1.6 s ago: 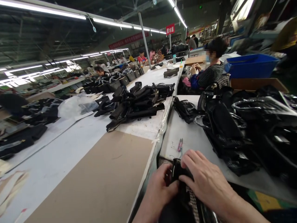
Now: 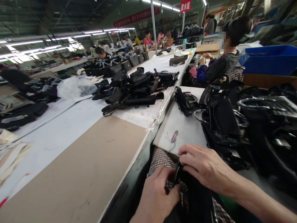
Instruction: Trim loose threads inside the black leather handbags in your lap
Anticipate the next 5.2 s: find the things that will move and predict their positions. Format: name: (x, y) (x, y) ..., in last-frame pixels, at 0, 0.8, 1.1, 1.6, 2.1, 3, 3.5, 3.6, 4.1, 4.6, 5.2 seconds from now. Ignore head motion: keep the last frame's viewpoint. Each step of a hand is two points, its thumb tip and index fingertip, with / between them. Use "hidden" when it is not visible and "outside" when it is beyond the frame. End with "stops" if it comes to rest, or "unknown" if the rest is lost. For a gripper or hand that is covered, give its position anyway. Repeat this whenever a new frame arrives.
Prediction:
black leather handbag: (194, 198) (182, 205) (171, 216) (181, 210) (182, 203) (181, 204) (182, 201) (182, 202) (182, 204) (172, 207) (180, 215)
left hand: (174, 187)/(179, 175) (172, 192)/(173, 188) (164, 200)/(161, 190) (162, 189)/(156, 210) (165, 176)/(168, 181) (166, 174)/(169, 177) (168, 171)/(174, 173) (168, 173)/(174, 175) (170, 173)/(172, 178) (154, 171)/(150, 167) (164, 181)/(170, 180)
right hand: (185, 162)/(184, 167) (178, 164)/(180, 169) (174, 163)/(176, 168) (172, 169)/(174, 175) (178, 174)/(177, 180) (181, 172)/(180, 178) (182, 175)/(181, 182) (181, 175)/(181, 181) (181, 177)/(184, 175) outside/(182, 170) (187, 204)/(176, 183)

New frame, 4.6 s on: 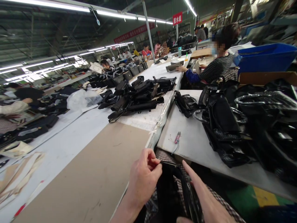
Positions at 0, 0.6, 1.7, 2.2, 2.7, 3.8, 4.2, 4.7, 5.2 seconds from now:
black leather handbag: (176, 195) (184, 200) (200, 206) (198, 201) (208, 207) (189, 195) (184, 192) (186, 198) (183, 205)
left hand: (159, 165)/(154, 161) (168, 172)/(172, 170) (175, 165)/(178, 172) (175, 159)/(177, 165) (180, 159)/(181, 165) (177, 164)/(179, 164) (168, 173)/(168, 161) (165, 168)/(169, 171) (160, 174)/(163, 178)
right hand: (185, 216)/(184, 164) (190, 191)/(180, 175) (198, 195)/(186, 173) (203, 182)/(189, 170) (214, 194)/(205, 177) (184, 168)/(177, 167) (183, 166)/(175, 160) (182, 170)/(176, 166) (179, 173)/(169, 174)

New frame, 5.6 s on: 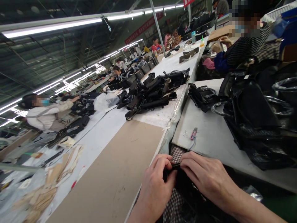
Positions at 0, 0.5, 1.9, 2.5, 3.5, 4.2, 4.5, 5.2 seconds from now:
black leather handbag: (195, 201) (192, 203) (198, 209) (199, 204) (196, 204) (196, 200) (196, 200) (190, 201)
left hand: (170, 173)/(171, 176) (167, 169)/(172, 172) (172, 174)/(176, 177) (174, 172)/(178, 176) (172, 173)/(175, 178) (173, 169)/(178, 172) (173, 168)/(173, 173) (163, 170)/(167, 172)
right hand: (186, 166)/(182, 170) (182, 165)/(178, 170) (187, 171)/(185, 177) (184, 169)/(183, 173) (183, 171)/(182, 175) (183, 168)/(180, 170) (182, 165)/(182, 171) (177, 163)/(177, 162)

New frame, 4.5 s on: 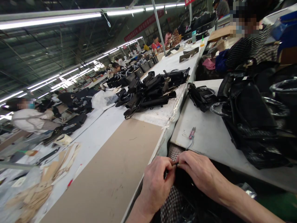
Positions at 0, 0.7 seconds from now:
black leather handbag: (195, 198) (188, 198)
left hand: (172, 167)/(172, 171) (162, 169)/(166, 170)
right hand: (181, 164)/(181, 169) (176, 161)/(176, 160)

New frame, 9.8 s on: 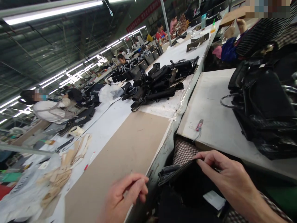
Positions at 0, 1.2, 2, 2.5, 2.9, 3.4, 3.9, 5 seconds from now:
black leather handbag: (190, 195) (194, 187) (193, 189) (191, 190) (190, 190) (193, 191) (193, 191) (213, 187)
left hand: (149, 185)/(153, 193) (186, 160)/(185, 168) (196, 167)/(199, 166) (198, 173)/(200, 165) (194, 169)/(197, 165) (196, 164)/(199, 170) (200, 166)/(200, 170) (186, 135)/(184, 146)
right hand: (199, 162)/(209, 172) (208, 172)/(210, 176) (212, 172)/(215, 180) (212, 173)/(217, 182) (211, 180)/(210, 185) (213, 178)/(218, 187) (214, 175)/(218, 186) (237, 118)/(208, 124)

